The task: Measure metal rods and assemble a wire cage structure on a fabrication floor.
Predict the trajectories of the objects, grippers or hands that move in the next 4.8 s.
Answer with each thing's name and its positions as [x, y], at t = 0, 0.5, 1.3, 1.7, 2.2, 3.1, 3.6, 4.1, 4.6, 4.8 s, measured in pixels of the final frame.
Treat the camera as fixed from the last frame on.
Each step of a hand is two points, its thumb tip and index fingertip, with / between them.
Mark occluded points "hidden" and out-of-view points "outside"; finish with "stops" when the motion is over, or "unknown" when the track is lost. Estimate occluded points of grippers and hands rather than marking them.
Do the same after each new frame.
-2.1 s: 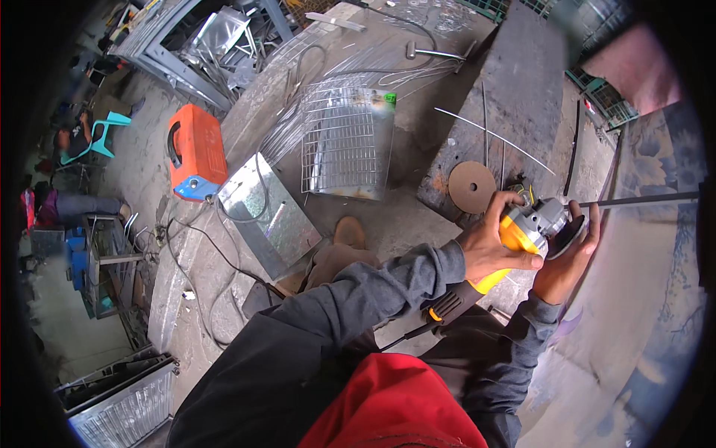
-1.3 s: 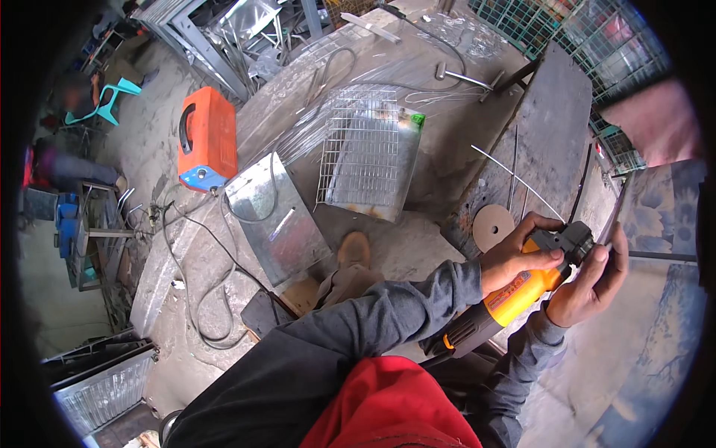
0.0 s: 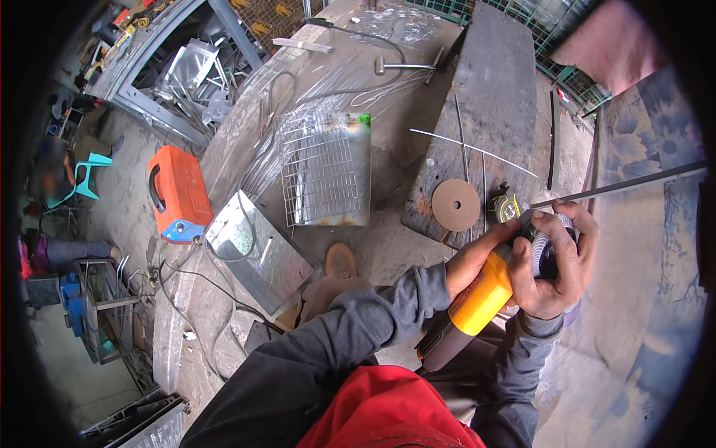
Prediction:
yellow angle grinder: [481, 296] [468, 285] [457, 268] [454, 262] [457, 266] [456, 263] [436, 251] [422, 229] stops
grey flap disc: [555, 244] [536, 222] [514, 206] [497, 189] [509, 196] [493, 185] [491, 181] [484, 171] stops
silver lock nut: hidden [537, 222] [527, 213] [498, 188] [521, 198] [496, 185] [492, 182] hidden hidden hidden
left hand: [504, 214]/[532, 248] [483, 200]/[514, 259] [446, 169]/[500, 227] [438, 164]/[494, 223] [442, 169]/[498, 229] [436, 168]/[496, 227] [408, 158]/[468, 209] [386, 146]/[451, 187] stops
right hand: [523, 246]/[543, 216] [530, 258]/[584, 197] [540, 225]/[541, 205] unknown

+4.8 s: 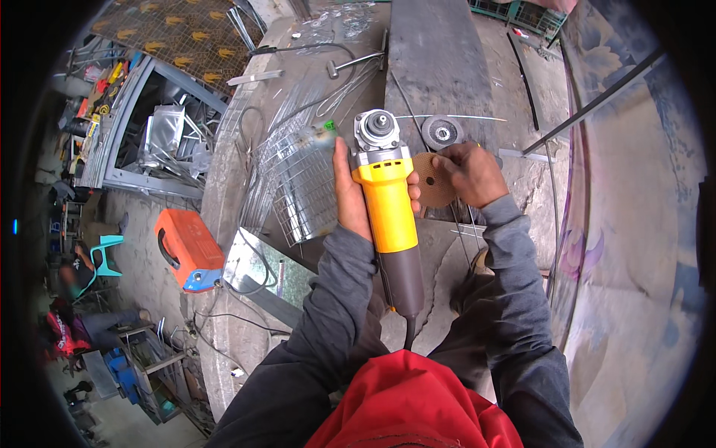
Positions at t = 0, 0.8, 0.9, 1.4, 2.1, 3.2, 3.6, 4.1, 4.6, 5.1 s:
yellow angle grinder: [390, 211] [419, 230] [419, 229] [421, 226] [436, 231] [436, 231] [435, 230] [432, 228] [432, 219] [423, 219]
brown cutting disc: [432, 180] [444, 137] [443, 138] [437, 136] [464, 148] [466, 147] [466, 147] [463, 144] [484, 136] [486, 145]
silver lock nut: hidden hidden hidden [513, 140] [464, 150] [467, 147] [464, 145] [454, 145] [471, 137] [474, 145]
left hand: [328, 144]/[405, 161] [362, 151]/[444, 178] [364, 150]/[445, 178] [367, 149]/[446, 175] [393, 148]/[463, 189] [394, 148]/[463, 188] [392, 149]/[462, 186] [390, 148]/[461, 184] [407, 149]/[437, 150] [407, 154]/[420, 137]
right hand: [441, 163]/[448, 147] [464, 138]/[465, 144] [465, 140]/[466, 147] [510, 135]/[509, 119] [479, 152]/[471, 136] [478, 170]/[480, 135] [486, 166]/[490, 137] [509, 158]/[494, 143] [476, 191]/[481, 107] [457, 194]/[486, 101]

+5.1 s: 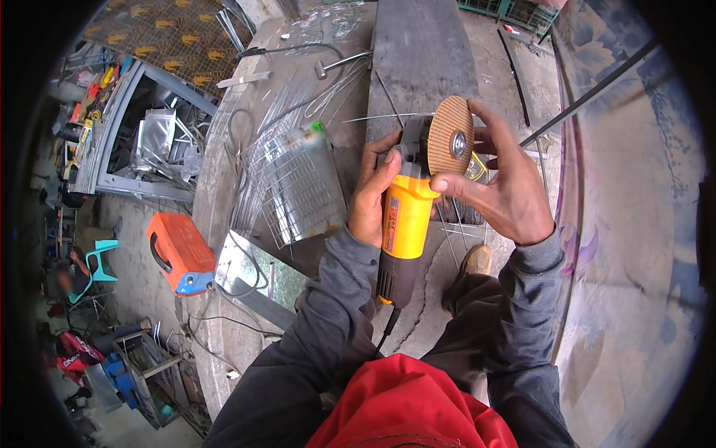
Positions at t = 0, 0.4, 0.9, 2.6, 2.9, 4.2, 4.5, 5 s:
yellow angle grinder: [406, 220] [414, 226] [410, 223] [384, 185] [408, 172] [400, 177] stops
brown cutting disc: [451, 142] [455, 148] [457, 135] [390, 110] stops
silver lock nut: [458, 143] [471, 150] hidden [393, 107] [391, 106] [389, 112] stops
white marker pen: [272, 276] [272, 276] [272, 276] [272, 276] [272, 276] [263, 268] [413, 147] [564, 147]
left hand: [387, 154]/[402, 136] [404, 153]/[422, 142] [427, 169]/[421, 147] [335, 127]/[381, 141] [409, 150]/[384, 151] [272, 259]/[269, 259] [386, 169]/[384, 158] [509, 165]/[491, 177]
right hand: [438, 193]/[467, 98] [429, 176]/[467, 92] [444, 148]/[468, 100] [373, 220]/[396, 194] [404, 202]/[432, 168] [456, 159]/[463, 150] [428, 159]/[414, 168] [534, 141]/[524, 145]

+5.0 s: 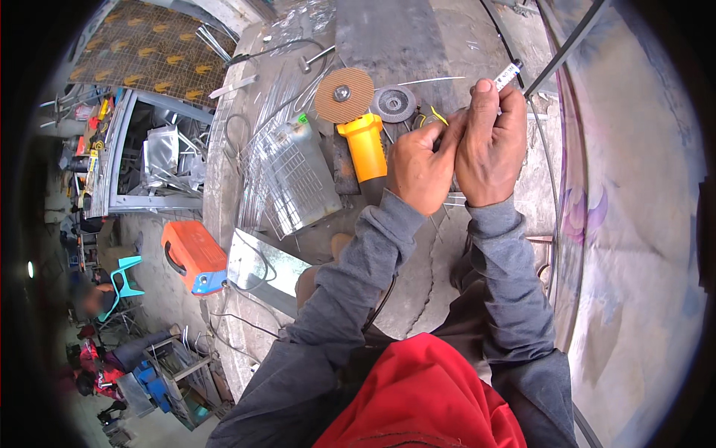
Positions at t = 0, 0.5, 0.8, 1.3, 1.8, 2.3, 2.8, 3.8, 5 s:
white marker pen: [501, 81] [381, 49] [376, 61] [353, 90] [301, 144] [270, 180] [244, 214] [329, 79] hidden
purple pen cap: hidden [389, 108] [389, 107] [399, 116] [478, 107] [488, 112] [504, 121] hidden hidden
black and yellow tape measure: [434, 120] [434, 120] [434, 120] [434, 120] [434, 114] [435, 105] [436, 92] [301, 263] [339, 250]
left hand: [461, 119]/[451, 137] [408, 109]/[399, 92] [408, 112]/[404, 94] [413, 117]/[409, 100] [455, 129]/[415, 78] [454, 119]/[448, 117] [412, 86]/[424, 73] [298, 254]/[304, 244] [326, 234]/[336, 237]
right hand: [479, 87]/[477, 95] [469, 90]/[456, 69] [451, 102]/[437, 77] [435, 111]/[425, 88] [462, 101]/[470, 84] [465, 141]/[463, 115] [465, 122]/[472, 73] [556, 74]/[550, 54] unknown

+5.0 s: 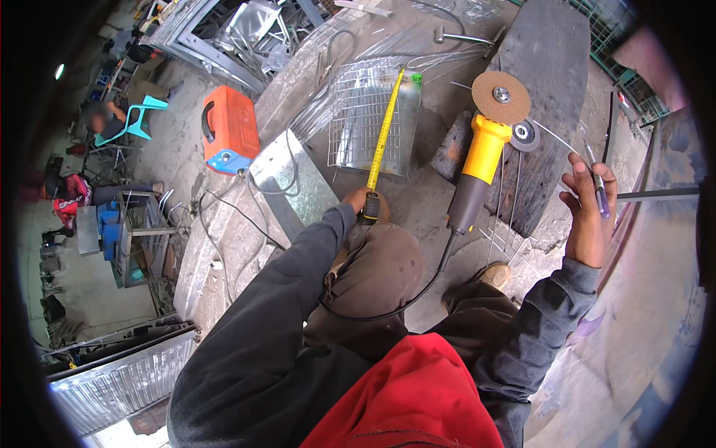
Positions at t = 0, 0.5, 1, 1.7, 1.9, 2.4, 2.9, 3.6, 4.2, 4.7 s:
black and yellow tape measure: [369, 207] [385, 213] [400, 219] stops
left hand: [369, 187]/[376, 195] [387, 195]/[393, 202] [401, 200]/[406, 209] [400, 202]/[406, 210] [401, 202]/[407, 210] [401, 202]/[407, 211] [402, 202]/[407, 210] [400, 203]/[404, 211] [401, 198]/[406, 205] [399, 198]/[402, 203]

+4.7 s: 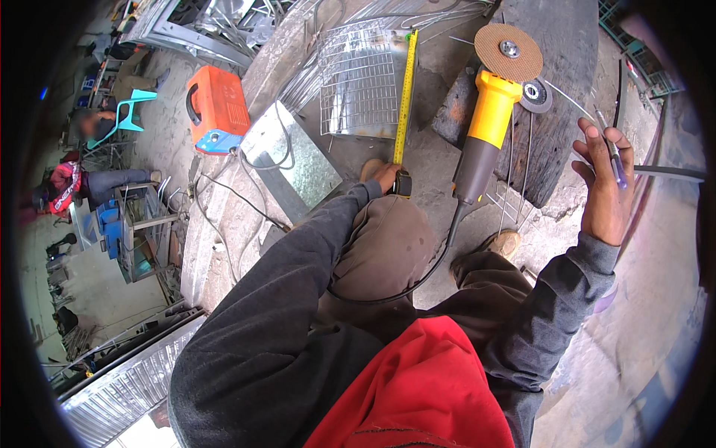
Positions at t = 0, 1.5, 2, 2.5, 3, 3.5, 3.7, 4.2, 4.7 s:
white marker pen: [611, 146] [611, 145] [607, 144] [602, 144] [594, 146] [582, 138] stops
purple pen cap: [619, 172] [618, 171] [616, 167] [613, 164] [603, 164] [592, 154] stops
black and yellow tape measure: [401, 183] [403, 182] [397, 184] [372, 161] [380, 149] [378, 148] [378, 146] [377, 145] [380, 176]
left hand: [398, 163]/[401, 169] [403, 160]/[409, 163] [381, 163]/[391, 162] [358, 161]/[365, 153] [360, 152]/[366, 145] [356, 154]/[364, 144] [356, 154]/[363, 142] [354, 152]/[360, 142] [365, 175]/[376, 165]
right hand: [594, 129]/[602, 131] [593, 128]/[599, 130] [592, 131]/[583, 118] [585, 127]/[592, 128] [574, 128]/[584, 132] [561, 123]/[572, 126] stops

